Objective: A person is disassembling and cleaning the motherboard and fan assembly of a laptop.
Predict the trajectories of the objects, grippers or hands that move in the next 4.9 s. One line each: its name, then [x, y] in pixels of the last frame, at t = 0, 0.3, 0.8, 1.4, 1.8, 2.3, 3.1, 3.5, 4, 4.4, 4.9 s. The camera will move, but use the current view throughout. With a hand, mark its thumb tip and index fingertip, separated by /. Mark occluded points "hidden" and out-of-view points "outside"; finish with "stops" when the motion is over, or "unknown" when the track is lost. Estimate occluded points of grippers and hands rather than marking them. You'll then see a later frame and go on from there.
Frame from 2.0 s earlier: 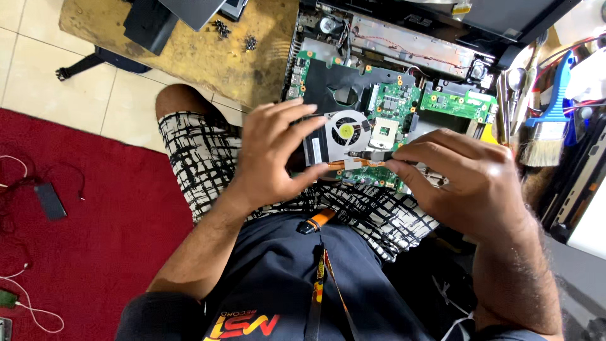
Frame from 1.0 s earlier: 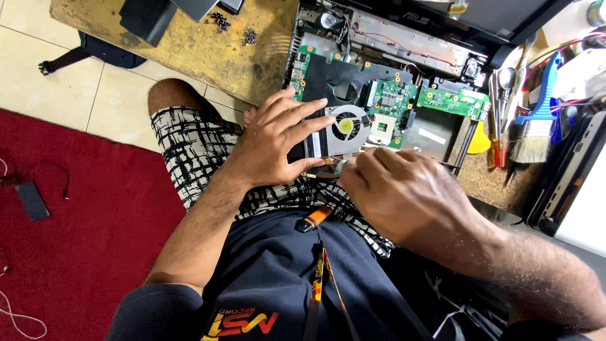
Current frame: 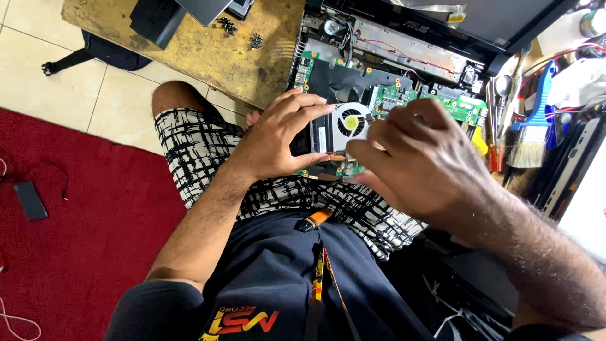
grey and black precision screwdriver: [372, 162] [378, 158] [387, 152] [397, 135] [399, 131] [400, 109] [379, 105] [350, 99] [353, 95] [356, 94] [359, 92]
left hand: [327, 159]/[331, 106] [327, 157]/[332, 116] [337, 154]/[337, 145] [242, 62]/[238, 66] [237, 51]/[231, 41] [236, 52]/[230, 45] [346, 155]/[336, 100] stops
right hand: [352, 182]/[356, 150] [361, 158]/[350, 156] [374, 155]/[351, 154] [385, 138]/[394, 141] [393, 133]/[400, 136] [381, 106]/[387, 109] [377, 104]/[381, 103] [348, 101]/[374, 101] [361, 89]/[348, 84] [350, 98]/[375, 73] [358, 96]/[363, 81]

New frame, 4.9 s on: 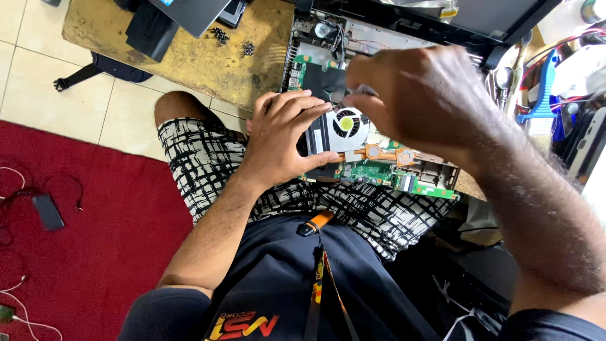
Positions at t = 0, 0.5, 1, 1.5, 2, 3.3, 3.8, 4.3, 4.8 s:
laptop fan with copper heatsink: [347, 137] [347, 137] [347, 137] [347, 137] [347, 137] [364, 131] [356, 165] [344, 165] [332, 152]
grey and black precision screwdriver: [348, 96] [372, 100] [401, 124] [408, 134] [446, 132] [444, 173] [400, 170] [388, 205] [368, 210]
left hand: [339, 161]/[329, 107] [331, 127]/[330, 103] [227, 66]/[219, 63] [227, 65]/[220, 55] [329, 140]/[320, 107] [345, 162]/[378, 106] [338, 168]/[375, 132] [319, 134]/[328, 89] [303, 94]/[362, 102]
right hand: [347, 100]/[352, 84] [371, 103]/[364, 100] [380, 127]/[395, 126] [388, 138]/[403, 134] [434, 139]/[443, 127] [406, 164]/[419, 150] [374, 166]/[391, 153] [381, 193]/[386, 191] [364, 198]/[362, 191]

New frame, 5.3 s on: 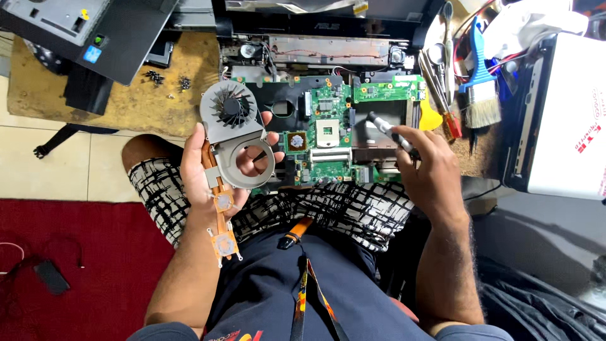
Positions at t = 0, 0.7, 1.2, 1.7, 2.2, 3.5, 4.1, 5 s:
laptop fan with copper heatsink: [237, 156] [249, 158] [270, 176] [302, 196] [297, 195] [292, 200] [298, 208] [282, 194]
grey and black precision screwdriver: [394, 135] [380, 132] stops
blue-handled paintbrush: [480, 78] [480, 78] [503, 72] [349, 197] [328, 234] [331, 266] [352, 203] [397, 168]
left hand: [196, 122]/[249, 108] [216, 128]/[261, 112] [242, 137]/[289, 125] [280, 157]/[296, 159] [274, 161]/[298, 156] [263, 163]/[308, 155] [271, 180]/[316, 165] [249, 158]/[302, 146]
right hand: [401, 152]/[395, 129] [452, 103]/[454, 96] [463, 90]/[520, 53] [322, 199]/[338, 194] [310, 214]/[315, 221] [316, 225]/[328, 243] [331, 181]/[340, 173] [376, 132]/[396, 139]

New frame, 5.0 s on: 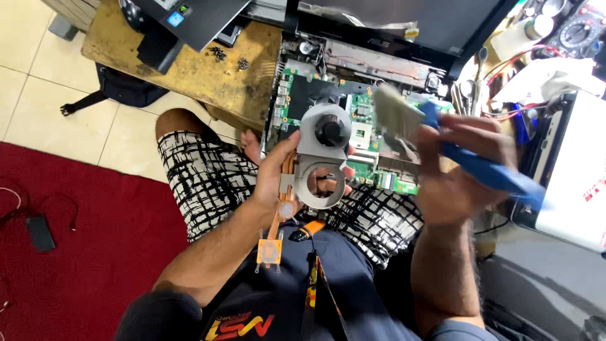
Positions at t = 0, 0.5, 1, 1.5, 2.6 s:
laptop fan with copper heatsink: [314, 176] [313, 172] [314, 171] [298, 160] [311, 168]
blue-handled paintbrush: [450, 144] [383, 187] [424, 177] [538, 127] [503, 109]
left hand: [296, 133]/[343, 135] [293, 138]/[330, 138] [302, 138]/[334, 110] [274, 119]/[318, 112] [299, 134]/[333, 112]
right hand: [423, 125]/[443, 132] [351, 185]/[360, 183] [392, 173]/[405, 173] [547, 107]/[530, 114] [321, 190]/[326, 173]

